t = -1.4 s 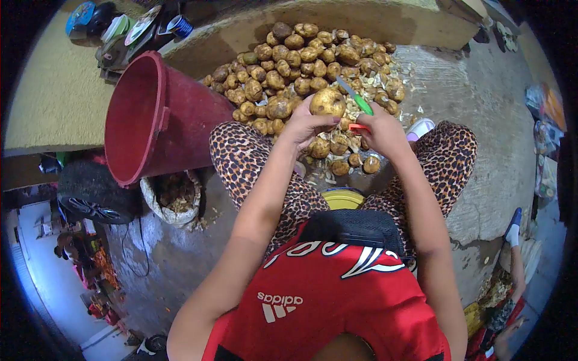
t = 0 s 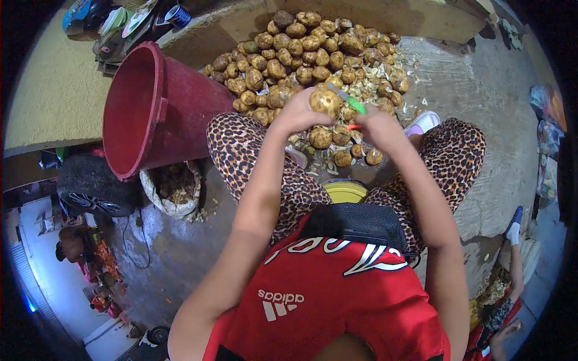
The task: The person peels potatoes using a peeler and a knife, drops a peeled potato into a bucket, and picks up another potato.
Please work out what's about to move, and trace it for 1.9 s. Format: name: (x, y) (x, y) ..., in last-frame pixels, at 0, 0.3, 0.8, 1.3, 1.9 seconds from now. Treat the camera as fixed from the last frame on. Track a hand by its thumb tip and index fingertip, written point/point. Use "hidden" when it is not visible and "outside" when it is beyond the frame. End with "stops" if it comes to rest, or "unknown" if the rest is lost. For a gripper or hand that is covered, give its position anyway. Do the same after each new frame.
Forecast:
green-handled knife: (349, 99) (350, 100) (340, 106) (337, 106) (364, 94)
red peeler: (354, 127) (355, 130) (347, 131) (343, 133) (363, 127)
left hand: (331, 122)/(330, 104) (328, 115)/(326, 95) (332, 114)/(330, 98) (323, 108)/(318, 96) (324, 116)/(323, 92)
right hand: (365, 130)/(362, 124) (361, 133)/(360, 126) (358, 132)/(354, 129) (351, 132)/(346, 128) (365, 123)/(368, 118)

